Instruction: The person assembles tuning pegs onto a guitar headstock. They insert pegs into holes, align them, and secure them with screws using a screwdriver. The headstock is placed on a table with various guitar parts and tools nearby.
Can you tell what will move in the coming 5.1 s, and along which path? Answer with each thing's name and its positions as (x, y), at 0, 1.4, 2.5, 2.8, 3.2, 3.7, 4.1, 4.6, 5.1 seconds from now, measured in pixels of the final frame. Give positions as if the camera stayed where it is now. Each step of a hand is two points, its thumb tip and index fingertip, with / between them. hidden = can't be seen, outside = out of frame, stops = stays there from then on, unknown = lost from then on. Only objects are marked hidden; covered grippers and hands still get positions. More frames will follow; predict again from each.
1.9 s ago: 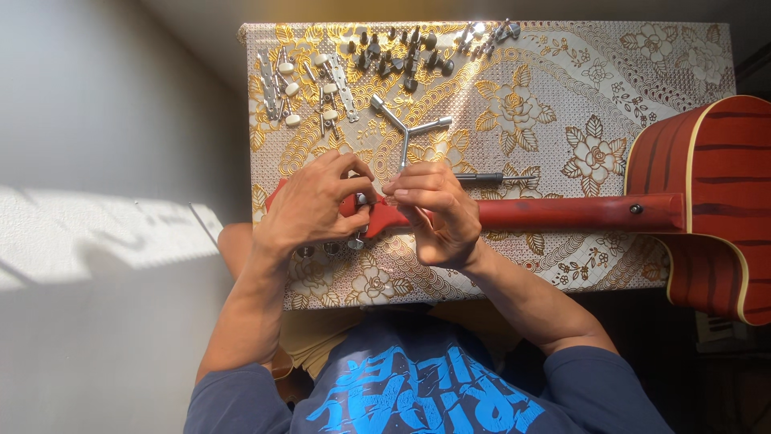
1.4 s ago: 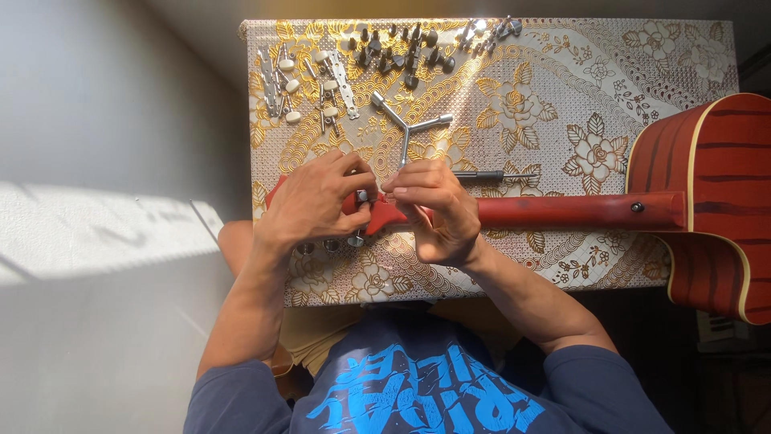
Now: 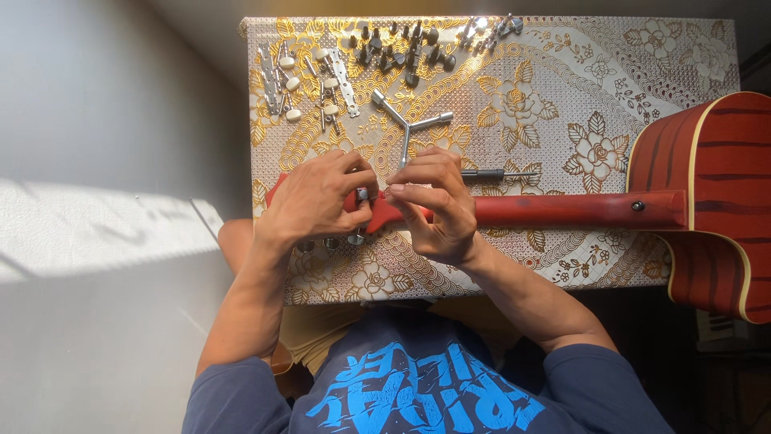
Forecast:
right hand: (390, 199)/(389, 191) (390, 195)/(393, 183) (391, 191)/(394, 180) (396, 190)/(398, 173) (390, 190)/(395, 176) (382, 190)/(392, 168) (387, 198)/(386, 178) (394, 193)/(391, 178) (400, 185)/(393, 174)

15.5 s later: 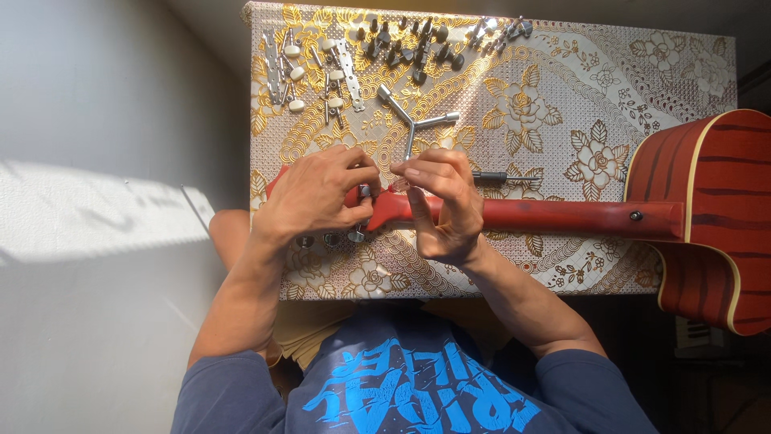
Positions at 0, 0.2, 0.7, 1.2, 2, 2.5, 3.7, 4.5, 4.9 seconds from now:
right hand: (406, 190)/(405, 175) (398, 191)/(403, 180) (390, 207)/(399, 185) (394, 198)/(403, 186) (406, 192)/(405, 180) (410, 190)/(409, 179) (399, 201)/(404, 188) (404, 193)/(405, 183) (395, 203)/(405, 184)

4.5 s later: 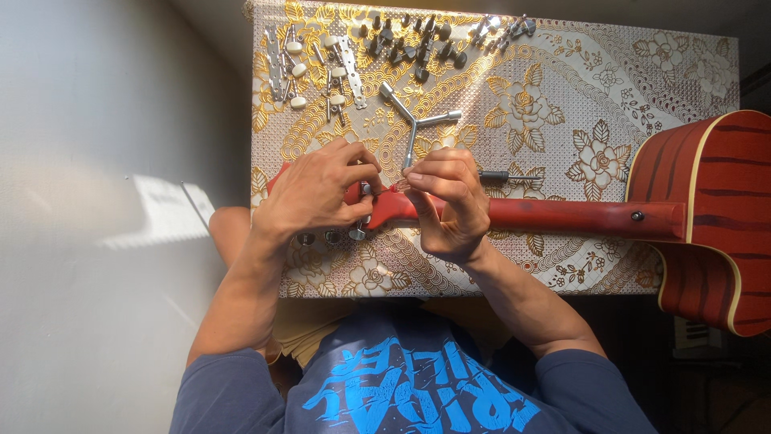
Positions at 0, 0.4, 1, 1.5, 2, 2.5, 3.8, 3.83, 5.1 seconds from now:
small screwdriver with clear red handle: (404, 186) (403, 189) (404, 187) (410, 188) (425, 175) (425, 172) (439, 164) (439, 164) (426, 188)
chrome tuning peg: (365, 188) (365, 187) (368, 187) (370, 186) (368, 184) (371, 185) (371, 183) (371, 182) (383, 172)
left hand: (371, 198)/(372, 195) (369, 199)/(370, 194) (364, 200)/(372, 193) (366, 198)/(375, 189) (367, 195)/(378, 187) (370, 193)/(377, 184) (374, 192)/(383, 182) (374, 193)/(383, 182) (377, 173)/(383, 167)
right hand: (407, 192)/(408, 181) (398, 202)/(407, 183) (399, 192)/(398, 182) (407, 191)/(407, 177) (436, 174)/(458, 154) (437, 170)/(458, 148) (457, 157)/(483, 134) (457, 156)/(484, 134) (384, 182)/(383, 158)

